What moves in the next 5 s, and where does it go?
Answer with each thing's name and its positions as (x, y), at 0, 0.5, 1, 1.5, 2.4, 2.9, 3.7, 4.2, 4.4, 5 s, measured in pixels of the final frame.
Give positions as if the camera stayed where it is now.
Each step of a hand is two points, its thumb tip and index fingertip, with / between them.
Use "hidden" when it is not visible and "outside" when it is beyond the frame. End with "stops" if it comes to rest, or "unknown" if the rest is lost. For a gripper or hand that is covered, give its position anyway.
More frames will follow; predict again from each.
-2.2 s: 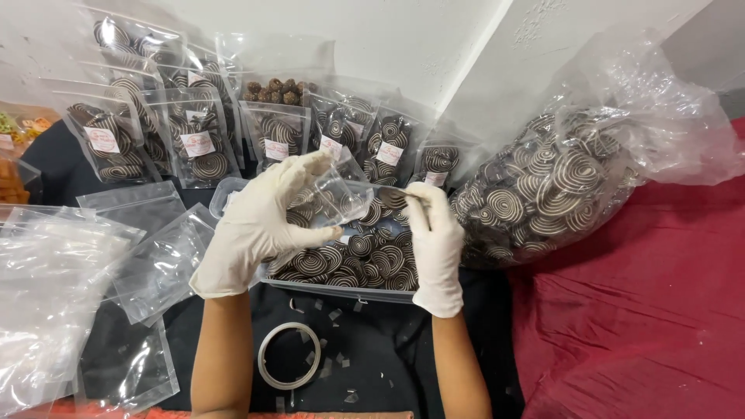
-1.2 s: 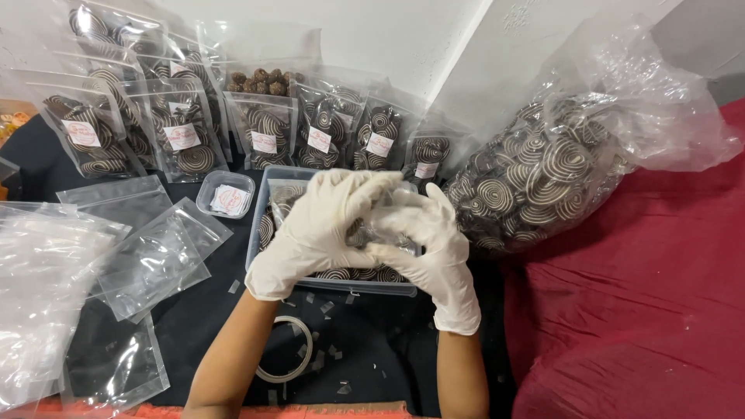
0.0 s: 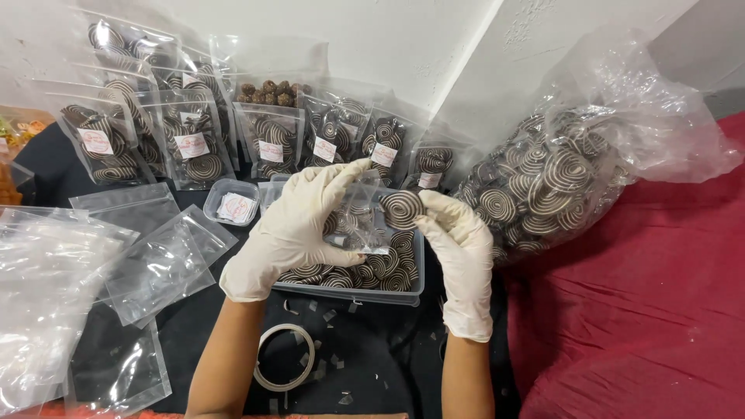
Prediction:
clear zip pouch: (352, 223) (373, 234) (332, 200) (340, 212) (367, 233) (365, 234) (345, 216) (367, 226) (375, 229) (362, 214)
dark spiral cookie: hidden hidden hidden hidden hidden hidden (401, 201) (388, 218) (382, 227) hidden
left hand: (364, 267)/(365, 158) (381, 274)/(396, 175) (358, 244)/(331, 132) (347, 222)/(348, 187) (378, 268)/(385, 176) (380, 269)/(383, 179) (361, 247)/(357, 150) (382, 262)/(389, 168) (393, 262)/(405, 178) (373, 241)/(374, 151)
right hand: (415, 219)/(426, 191) (406, 220)/(386, 217) (391, 213)/(383, 205) (373, 232)/(370, 213) (406, 223)/(396, 210) (401, 232)/(387, 230) (407, 204)/(409, 179) (396, 224)/(409, 199) (392, 223)/(396, 209) (425, 202)/(407, 197)

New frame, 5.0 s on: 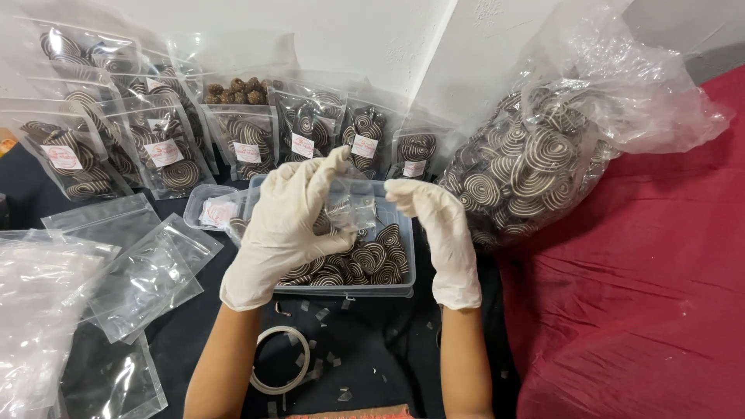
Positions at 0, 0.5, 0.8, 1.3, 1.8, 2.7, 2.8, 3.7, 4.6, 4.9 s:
clear zip pouch: (338, 212) (292, 194) (299, 196) (320, 212) (343, 223) (343, 261) (341, 263) (275, 209) (281, 240) (284, 240)
dark spiral cookie: hidden hidden (347, 220) (391, 203) (343, 228) hidden hidden hidden hidden hidden
dark spiral cookie: hidden hidden hidden hidden hidden hidden hidden hidden (375, 193) (355, 229)
left hand: (353, 238)/(343, 146) (317, 226)/(280, 126) (322, 223)/(289, 130) (348, 245)/(328, 147) (376, 256)/(355, 152) (363, 232)/(374, 223) (368, 240)/(379, 232) (286, 222)/(279, 166) (301, 231)/(300, 173) (312, 232)/(311, 179)
right hand: (401, 195)/(384, 190) (365, 227)/(362, 196) (366, 224)/(356, 218) (386, 192)/(391, 179) (380, 225)/(366, 209) (376, 266)/(378, 244) (372, 272)/(372, 253) (366, 216)/(356, 202) (385, 195)/(380, 184) (341, 231)/(349, 220)

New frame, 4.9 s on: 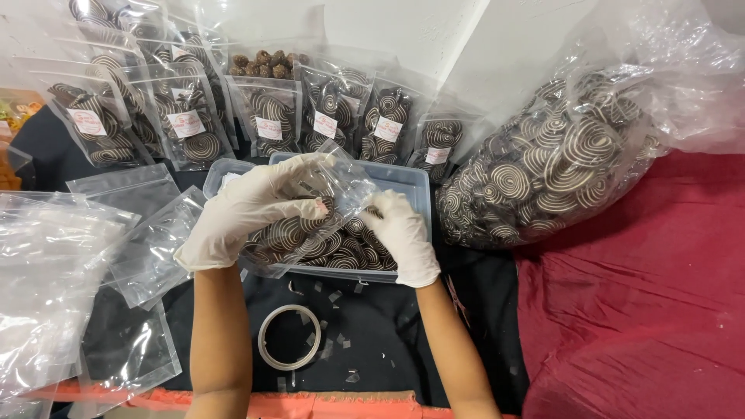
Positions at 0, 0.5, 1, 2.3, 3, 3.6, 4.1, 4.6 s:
clear zip pouch: (305, 219) (317, 218) (348, 240) (356, 248) (366, 232) (372, 249) (382, 244) (383, 257)
dark spiral cookie: hidden (393, 190) (423, 199) (376, 237) (372, 229) hidden hidden hidden
left hand: (334, 212)/(335, 158) (339, 220)/(344, 159) (379, 250)/(396, 180) (379, 208)/(389, 199) (377, 270)/(390, 192) (388, 260)/(403, 218) (396, 276)/(410, 223) (406, 265)/(409, 239)
right hand: (358, 214)/(367, 204) (397, 188)/(393, 184) (430, 206)/(450, 185) (401, 228)/(389, 203) (412, 213)/(401, 213) (408, 230)/(405, 227) (428, 213)/(421, 217) (434, 207)/(426, 206)

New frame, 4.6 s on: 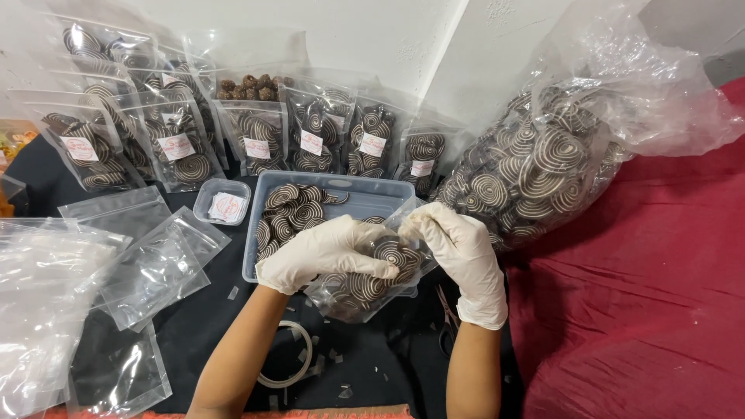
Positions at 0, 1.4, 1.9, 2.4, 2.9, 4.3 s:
clear zip pouch: (367, 268) (258, 206) (278, 220) (331, 248) (331, 249) (247, 214)
dark spiral cookie: hidden hidden (347, 235) (422, 194) (397, 214) hidden
left hand: (389, 274)/(393, 249) (275, 228)/(273, 182) (295, 243)/(302, 188) (339, 262)/(364, 206) (340, 261)/(363, 208) (265, 234)/(267, 170)
right hand: (413, 217)/(405, 216) (337, 243)/(336, 228) (339, 239)/(341, 232) (408, 194)/(422, 180) (378, 218)/(388, 197) (314, 205)/(320, 195)

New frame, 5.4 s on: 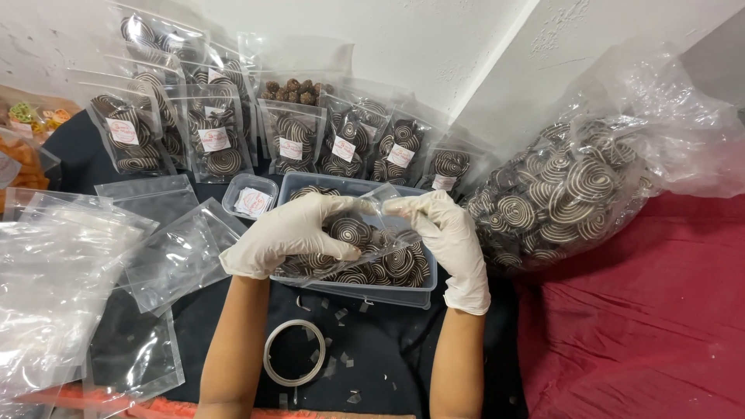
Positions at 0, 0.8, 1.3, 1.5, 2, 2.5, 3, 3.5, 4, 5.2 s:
clear zip pouch: (343, 239) (399, 232) (400, 229) (401, 228) (403, 230) (406, 228) (415, 249) (405, 253) (402, 260) (398, 287)
left hand: (359, 259)/(379, 211) (423, 239)/(423, 179) (419, 249)/(428, 194) (413, 250)/(427, 195) (416, 251)/(425, 195) (426, 255)/(431, 201) (437, 227)/(436, 202) (431, 235)/(427, 216) (419, 246)/(422, 227) (421, 272)/(420, 263)
right hand: (400, 209)/(389, 207) (436, 218)/(482, 168) (427, 228)/(454, 201) (427, 243)/(454, 208) (425, 235)/(463, 189) (426, 231)/(449, 197) (445, 224)/(457, 202) (429, 224)/(424, 215) (431, 234)/(421, 224) (428, 259)/(425, 249)

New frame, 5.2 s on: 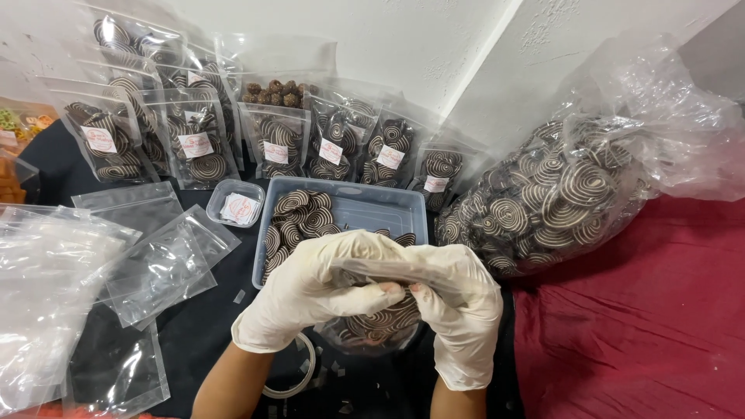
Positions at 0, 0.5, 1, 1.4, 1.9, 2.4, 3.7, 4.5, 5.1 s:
clear zip pouch: (375, 308) (377, 307) (372, 322) (369, 299) (365, 312) (382, 300) (399, 305) (382, 303) (391, 301)
left hand: (398, 294)/(398, 283) (397, 298)/(401, 276) (389, 292)/(365, 288) (390, 260)/(370, 267) (385, 275)/(387, 259) (368, 254)/(378, 236) (399, 284)/(399, 271) (411, 271)/(412, 251) (420, 277)/(406, 269)
right hand: (409, 276)/(406, 265) (423, 278)/(427, 290) (420, 274)/(411, 273) (431, 271)/(397, 254) (430, 273)/(424, 280) (453, 267)/(430, 258) (450, 282)/(441, 276) (416, 258)/(411, 248) (418, 266)/(411, 266)

